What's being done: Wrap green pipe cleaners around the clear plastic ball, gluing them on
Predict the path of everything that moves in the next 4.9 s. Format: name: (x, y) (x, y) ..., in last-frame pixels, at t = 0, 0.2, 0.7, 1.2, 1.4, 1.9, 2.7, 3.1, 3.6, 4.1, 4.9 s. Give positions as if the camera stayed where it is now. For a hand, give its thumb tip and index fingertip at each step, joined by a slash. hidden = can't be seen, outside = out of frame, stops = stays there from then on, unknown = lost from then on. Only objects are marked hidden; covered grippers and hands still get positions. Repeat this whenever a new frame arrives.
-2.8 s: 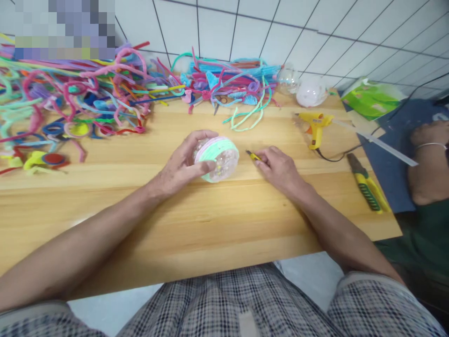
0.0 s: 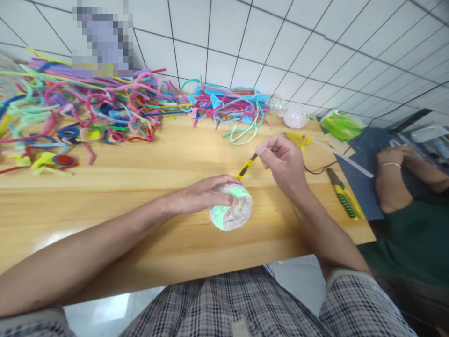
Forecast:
clear plastic ball wrapped with green and pink pipe cleaners: (231, 207) (230, 207) (232, 208) (233, 208) (232, 209) (232, 211) (231, 212) (230, 213) (231, 212) (231, 212) (208, 149)
yellow utility knife: (246, 168) (244, 168) (246, 168) (244, 166) (244, 166) (245, 168) (245, 168) (246, 169) (245, 168) (245, 169) (200, 110)
left hand: (238, 203)/(242, 191) (237, 203)/(242, 190) (237, 203)/(243, 189) (237, 202)/(244, 183) (238, 203)/(243, 182) (237, 206)/(244, 185) (238, 206)/(245, 186) (238, 208)/(245, 188) (239, 207)/(245, 187) (238, 207)/(245, 187) (204, 131)/(218, 133)
right hand: (251, 146)/(260, 153) (247, 153)/(256, 158) (248, 151)/(254, 153) (255, 145)/(259, 144) (246, 154)/(252, 154) (253, 152)/(256, 163) (253, 147)/(256, 156) (267, 135)/(274, 152) (252, 156)/(254, 159) (257, 148)/(259, 153) (252, 190)/(248, 172)

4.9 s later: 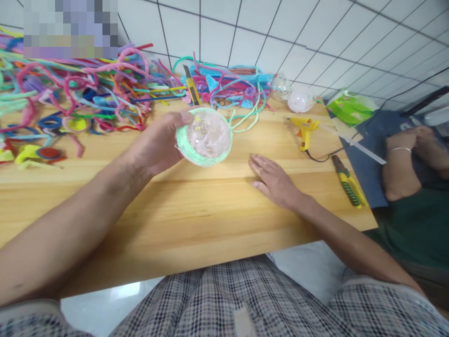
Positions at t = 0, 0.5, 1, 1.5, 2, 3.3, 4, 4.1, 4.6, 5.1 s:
clear plastic ball wrapped with green and pink pipe cleaners: (204, 137) (213, 150) (213, 153) (213, 152) (213, 153) (217, 163) (218, 165) (222, 167) (233, 192) (225, 164)
yellow utility knife: (192, 90) (208, 109) (210, 113) (210, 113) (210, 116) (216, 123) (219, 123) (223, 122) (243, 143) (269, 144)
left hand: (199, 115)/(215, 118) (210, 134)/(216, 127) (212, 137)/(217, 130) (213, 138)/(220, 132) (211, 138)/(216, 131) (220, 148)/(221, 139) (219, 151)/(222, 140) (222, 156)/(225, 142) (235, 187)/(244, 165) (224, 165)/(224, 143)
right hand: (253, 180)/(248, 161) (256, 150)/(254, 150) (236, 163)/(234, 165) (274, 137)/(270, 136) (266, 134)/(264, 132) (259, 163)/(261, 144) (319, 170)/(305, 175) (308, 172)/(301, 175) (237, 147)/(241, 157) (269, 144)/(268, 137)

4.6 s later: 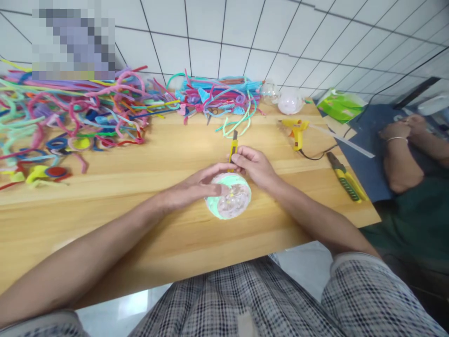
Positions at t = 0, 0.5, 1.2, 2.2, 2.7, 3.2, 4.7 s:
clear plastic ball wrapped with green and pink pipe cleaners: (229, 196) (220, 170) (218, 167) (210, 155) (212, 163) (217, 166) (223, 174)
yellow utility knife: (234, 149) (260, 148) (286, 147) stops
left hand: (230, 191)/(239, 169) (219, 171)/(218, 150) (219, 174)/(216, 148) (206, 160)/(199, 134) (209, 162)/(202, 138) (218, 171)/(213, 144) (258, 148)/(259, 152)
right hand: (229, 153)/(235, 162) (261, 147)/(261, 141) (218, 192)/(226, 149) (211, 181)/(221, 188) (296, 105)/(298, 123) (257, 148)/(266, 145) (261, 141)/(252, 139)

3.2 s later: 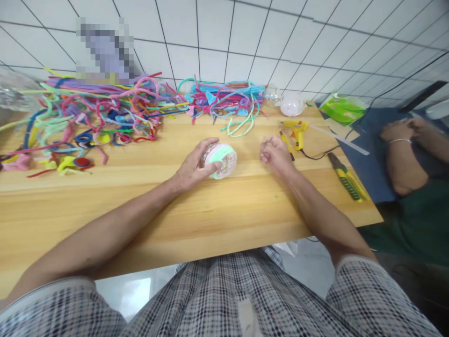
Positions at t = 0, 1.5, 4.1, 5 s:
left hand: (221, 165)/(218, 142) (258, 146)/(259, 149) (287, 148)/(281, 145) (226, 187)/(208, 144)
right hand: (258, 146)/(267, 143) (262, 139)/(253, 137) (244, 139)/(241, 133) (236, 186)/(244, 148)

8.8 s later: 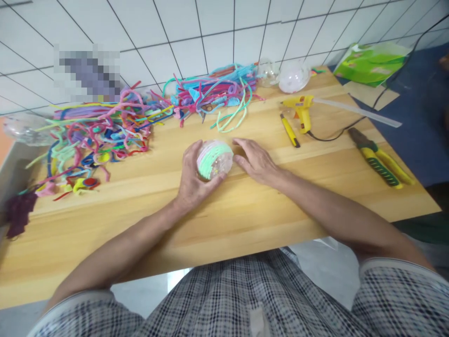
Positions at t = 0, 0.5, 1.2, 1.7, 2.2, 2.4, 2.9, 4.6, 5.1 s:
left hand: (224, 175)/(201, 142) (219, 175)/(199, 142) (221, 176)/(198, 141) (221, 174)/(198, 141) (223, 173)/(202, 140) (224, 172)/(203, 140) (224, 171)/(204, 140) (253, 124)/(312, 150) (312, 163)/(323, 160)
right hand: (233, 157)/(228, 141) (228, 183)/(224, 143) (230, 170)/(228, 151) (250, 187)/(251, 192) (270, 122)/(263, 120) (266, 127)/(264, 128) (270, 119)/(267, 119) outside outside/(239, 9)

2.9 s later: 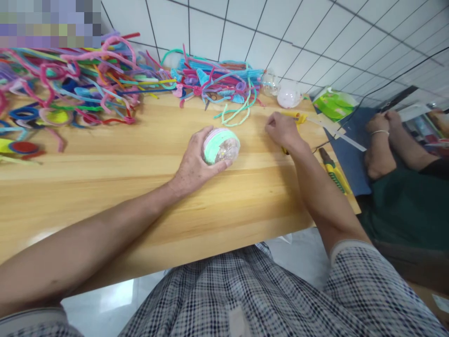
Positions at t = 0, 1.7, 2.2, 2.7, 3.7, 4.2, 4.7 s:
left hand: (229, 164)/(213, 128) (286, 122)/(317, 157) (319, 166)/(318, 166) (242, 175)/(223, 127) (229, 172)/(220, 133) (229, 174)/(220, 132) (227, 171)/(216, 130)
right hand: (266, 125)/(263, 125) outside outside/(309, 14) (258, 114)/(266, 128) (235, 173)/(238, 140) (253, 151)/(247, 156) (249, 152)/(244, 151)

